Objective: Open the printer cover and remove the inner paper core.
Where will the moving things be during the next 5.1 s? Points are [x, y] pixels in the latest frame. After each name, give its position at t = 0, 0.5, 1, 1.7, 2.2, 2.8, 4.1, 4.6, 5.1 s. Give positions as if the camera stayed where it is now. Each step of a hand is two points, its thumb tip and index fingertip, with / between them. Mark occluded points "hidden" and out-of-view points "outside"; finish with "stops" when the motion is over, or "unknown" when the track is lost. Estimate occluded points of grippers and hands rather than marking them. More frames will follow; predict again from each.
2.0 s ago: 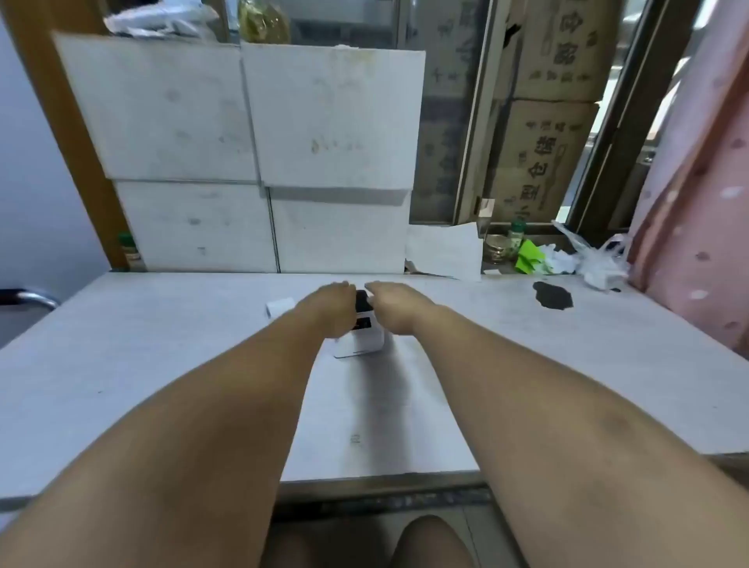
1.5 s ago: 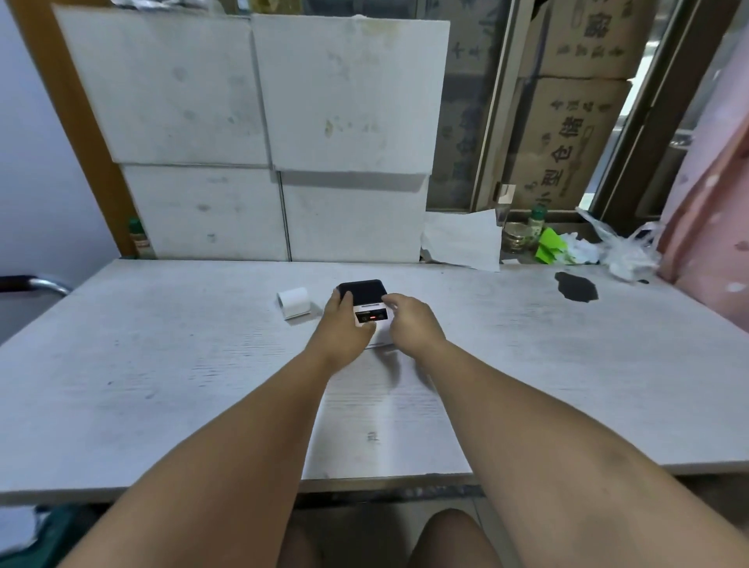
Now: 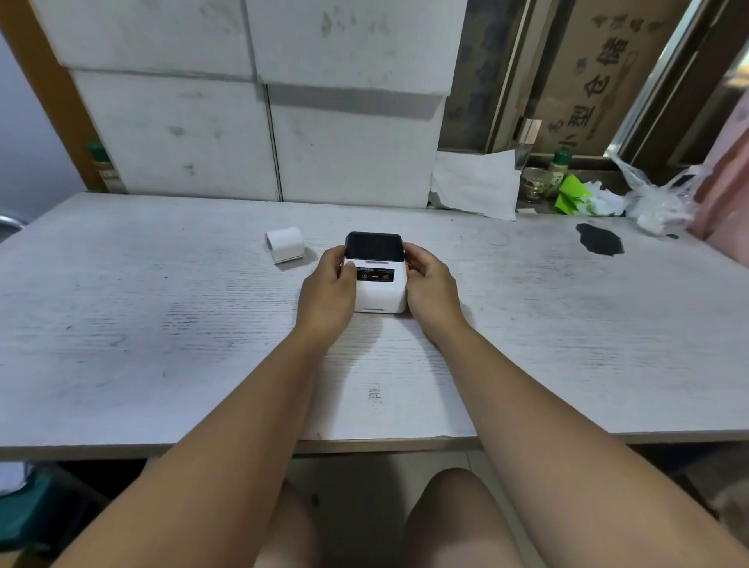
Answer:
left hand: [346, 261]/[355, 247] [375, 265]/[366, 238] [361, 274]/[358, 242] [360, 270]/[327, 237] [356, 266]/[331, 244] [364, 261]/[351, 273] [368, 266]/[361, 243] [368, 265]/[380, 256] [361, 268]/[379, 262]
right hand: [408, 274]/[388, 242] [415, 272]/[391, 244] [408, 271]/[386, 248] [403, 272]/[402, 243] [408, 277]/[396, 266] [419, 263]/[408, 253] [407, 267]/[407, 232] [412, 253]/[401, 234] [387, 263]/[387, 273]

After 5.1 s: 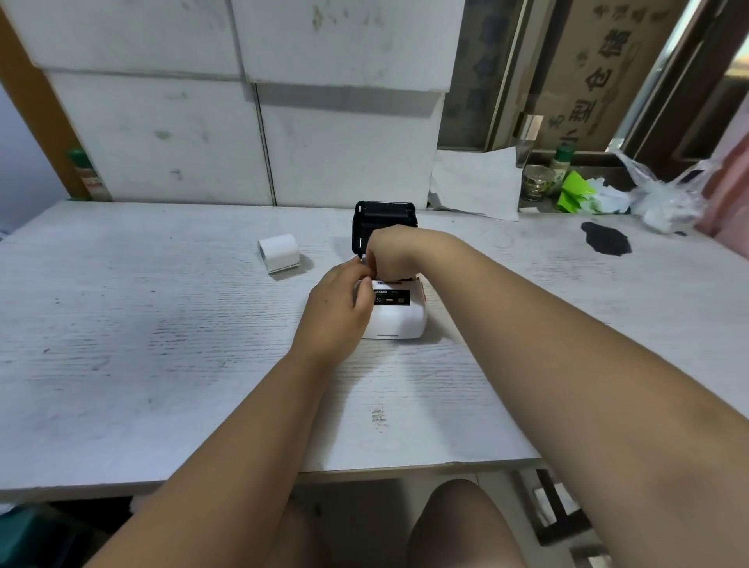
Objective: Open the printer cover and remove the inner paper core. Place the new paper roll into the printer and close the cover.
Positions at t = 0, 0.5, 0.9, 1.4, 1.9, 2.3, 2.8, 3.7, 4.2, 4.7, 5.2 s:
white label printer with black lid: [390, 288] [391, 286] [389, 283] [388, 282] [387, 283] [374, 278] [369, 279] [371, 280] [359, 289] stops
white paper roll: [279, 254] [279, 254] [279, 254] [279, 254] [279, 254] [290, 253] [293, 248] [329, 225] [360, 242] [352, 241] [353, 249]
thin white paper core: hidden [374, 260] [431, 249] [431, 275] [435, 275] stops
left hand: [361, 278]/[380, 271] [362, 279]/[377, 275] [370, 277]/[386, 270] [371, 278]/[373, 268] [369, 270]/[376, 273] [296, 263]/[293, 241] [294, 261]/[277, 234] [327, 233]/[320, 215] [359, 252]/[352, 229] [354, 250]/[354, 236] [356, 261]/[355, 245]
right hand: [388, 271]/[388, 282] [374, 264]/[373, 256] [427, 248]/[425, 248] [436, 278]/[434, 269] [419, 252]/[407, 248] [378, 270]/[373, 271] [372, 270]/[368, 273] [384, 261]/[376, 260] [373, 266]/[356, 268] [375, 266]/[353, 262] [376, 262]/[366, 268]

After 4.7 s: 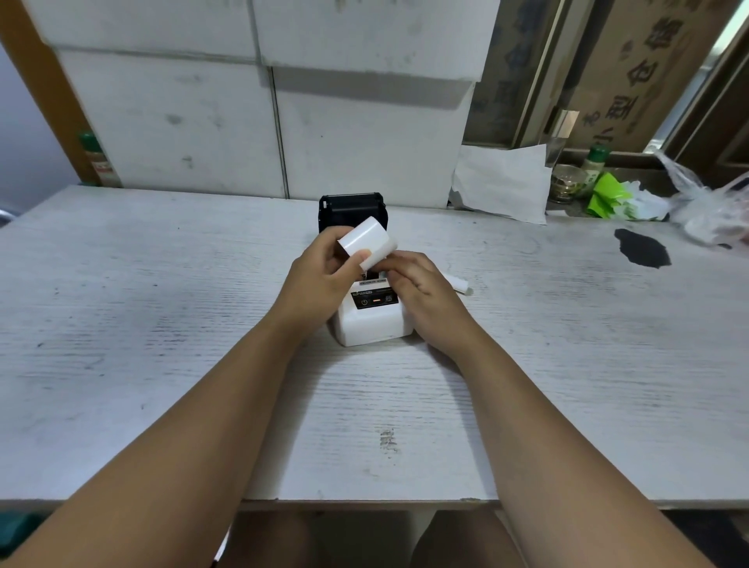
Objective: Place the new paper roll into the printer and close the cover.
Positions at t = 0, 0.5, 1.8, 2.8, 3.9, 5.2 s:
white label printer with black lid: [370, 292] [372, 294] [373, 288] [380, 284] [381, 290] [390, 291]
white paper roll: [367, 242] [368, 252] [373, 262] [379, 262] [387, 262] [391, 269]
left hand: [369, 252]/[369, 237] [370, 264]/[369, 246] [360, 272]/[365, 285] [371, 261]/[372, 270] [397, 274]/[374, 291] [406, 276]/[399, 265]
right hand: [390, 270]/[366, 264] [392, 266]/[380, 272] [401, 263]/[386, 269] [406, 263]/[394, 268] [412, 265]/[395, 270] [418, 259]/[406, 256]

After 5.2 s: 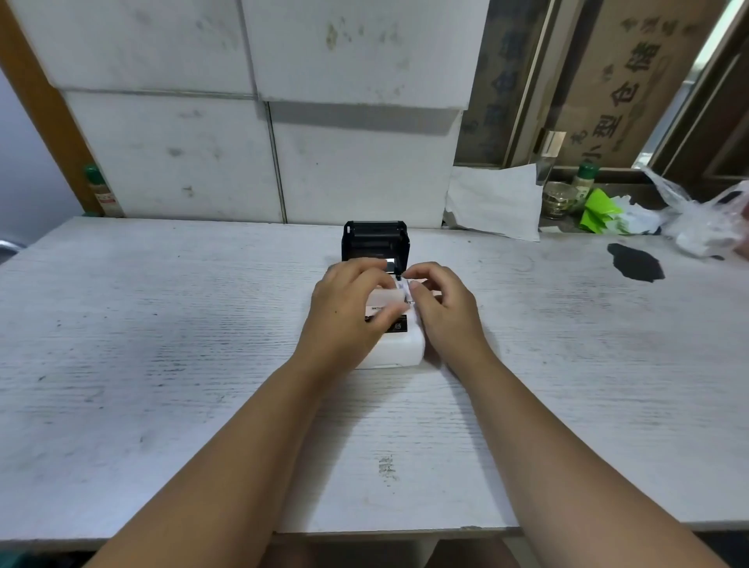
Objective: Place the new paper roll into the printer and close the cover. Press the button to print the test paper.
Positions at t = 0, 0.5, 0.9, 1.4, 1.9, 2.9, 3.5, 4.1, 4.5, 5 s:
left hand: [401, 299]/[394, 288] [379, 295]/[385, 281] [373, 296]/[375, 295] [374, 300]/[378, 298] [375, 295]/[382, 281] [377, 296]/[362, 263] [360, 311]/[346, 260] [367, 308]/[347, 257] stops
right hand: [413, 281]/[401, 279] [415, 281]/[409, 268] [395, 222]/[386, 203] [398, 274]/[388, 277] [392, 281]/[386, 262] [400, 276]/[400, 266] [398, 311]/[394, 261] [395, 318]/[396, 268] stops

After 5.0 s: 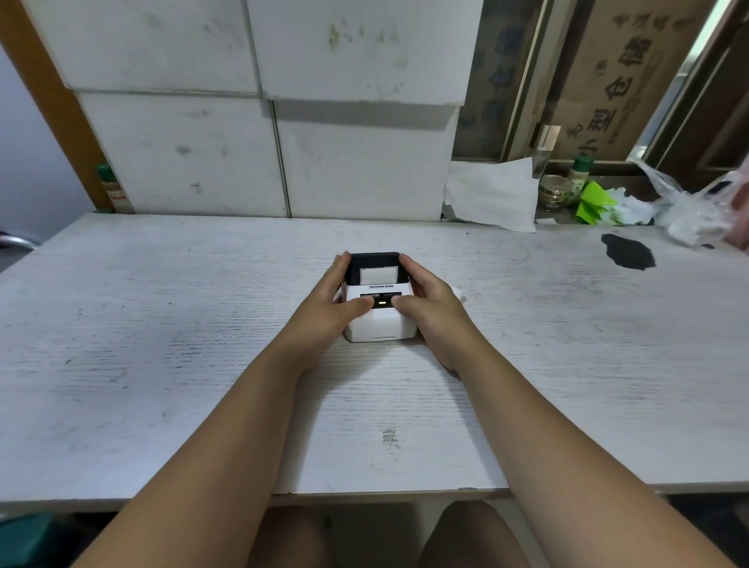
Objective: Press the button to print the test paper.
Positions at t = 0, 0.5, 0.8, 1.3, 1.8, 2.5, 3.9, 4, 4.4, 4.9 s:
left hand: [371, 299]/[348, 250] [370, 297]/[348, 250] [369, 296]/[348, 248] [369, 296]/[348, 248] [369, 296]/[350, 249] [369, 291]/[357, 249] [369, 291]/[373, 257] [366, 291]/[371, 258] [367, 291]/[363, 258] [366, 290]/[349, 257]
right hand: [393, 301]/[396, 255] [397, 305]/[398, 261] [395, 302]/[398, 260] [394, 299]/[399, 258] [393, 299]/[399, 260] [390, 296]/[395, 257] [403, 283]/[387, 263] stops

